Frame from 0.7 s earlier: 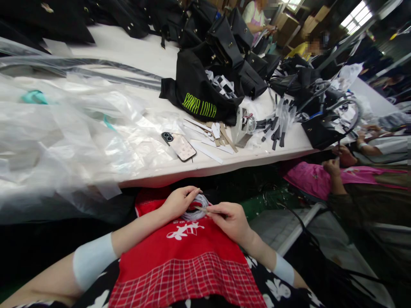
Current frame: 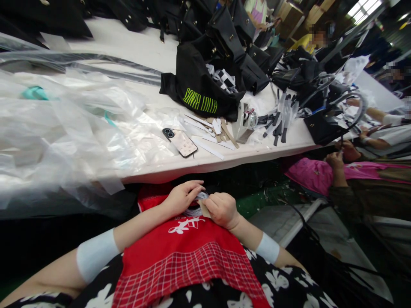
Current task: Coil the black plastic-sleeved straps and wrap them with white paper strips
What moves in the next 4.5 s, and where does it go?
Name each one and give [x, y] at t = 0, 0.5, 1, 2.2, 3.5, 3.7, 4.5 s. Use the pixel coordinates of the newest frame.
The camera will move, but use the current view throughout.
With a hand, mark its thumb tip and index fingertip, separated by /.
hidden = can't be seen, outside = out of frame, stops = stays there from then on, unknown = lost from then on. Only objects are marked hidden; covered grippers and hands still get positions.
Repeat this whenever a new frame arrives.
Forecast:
black plastic-sleeved strap: [196, 204] [206, 208] [201, 203] [205, 206] [211, 192] [210, 189] [200, 162]
white paper strip with tan back: [205, 208] [202, 211] [202, 204] [209, 194] [205, 190] [208, 189] [205, 163]
left hand: [201, 188]/[205, 191] [208, 196]/[208, 201] [206, 192]/[208, 196] [207, 201]/[204, 196] [207, 189]/[204, 187] [209, 184]/[206, 183] [205, 162]/[201, 157]
right hand: [204, 203]/[207, 208] [215, 189]/[216, 195] [207, 215]/[199, 213] [208, 198]/[207, 198] unknown

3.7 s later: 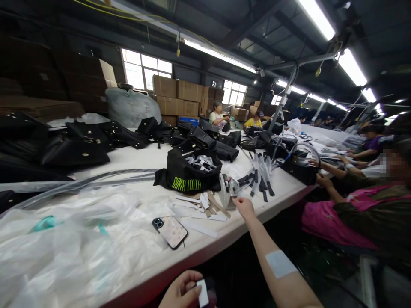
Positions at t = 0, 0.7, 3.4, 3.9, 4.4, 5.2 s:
black plastic-sleeved strap: [205, 293] [187, 254] hidden hidden hidden hidden
white paper strip with tan back: [202, 293] [192, 253] hidden hidden hidden hidden
black plastic-sleeved strap: hidden hidden [99, 148] [180, 224] [328, 237] [266, 266]
left hand: [201, 285]/[201, 283] [191, 252]/[189, 246] [106, 150]/[104, 151] [186, 267]/[191, 237] [173, 240]/[166, 248] outside
right hand: [234, 199]/[235, 203] [197, 260]/[199, 266] unknown

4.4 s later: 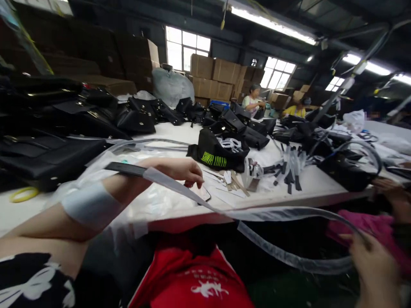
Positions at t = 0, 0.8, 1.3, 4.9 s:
black plastic-sleeved strap: [356, 235] [275, 241] [226, 243] [249, 214]
left hand: [206, 186]/[200, 191] [198, 259]/[192, 262] [227, 239]/[219, 249] unknown
right hand: [335, 232]/[329, 233] [313, 257]/[310, 256] [233, 236]/[235, 248] [261, 224]/[250, 224]

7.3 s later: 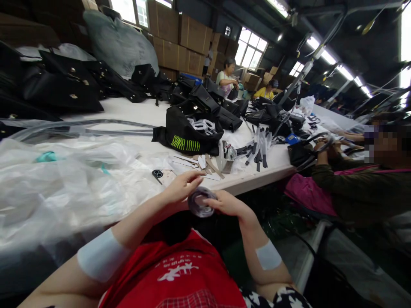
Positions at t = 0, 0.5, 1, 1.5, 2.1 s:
black plastic-sleeved strap: [202, 202] [196, 200] [175, 240] stops
white paper strip with tan back: [196, 182] [196, 182] [196, 182] [189, 181] [193, 174]
left hand: [205, 182]/[206, 177] [196, 188]/[200, 188] [180, 217]/[185, 221] [176, 215]/[182, 220] [176, 216]/[182, 221]
right hand: [205, 197]/[207, 201] [199, 202]/[197, 197] [193, 194]/[194, 191] [197, 184]/[197, 184] [201, 178]/[203, 180]

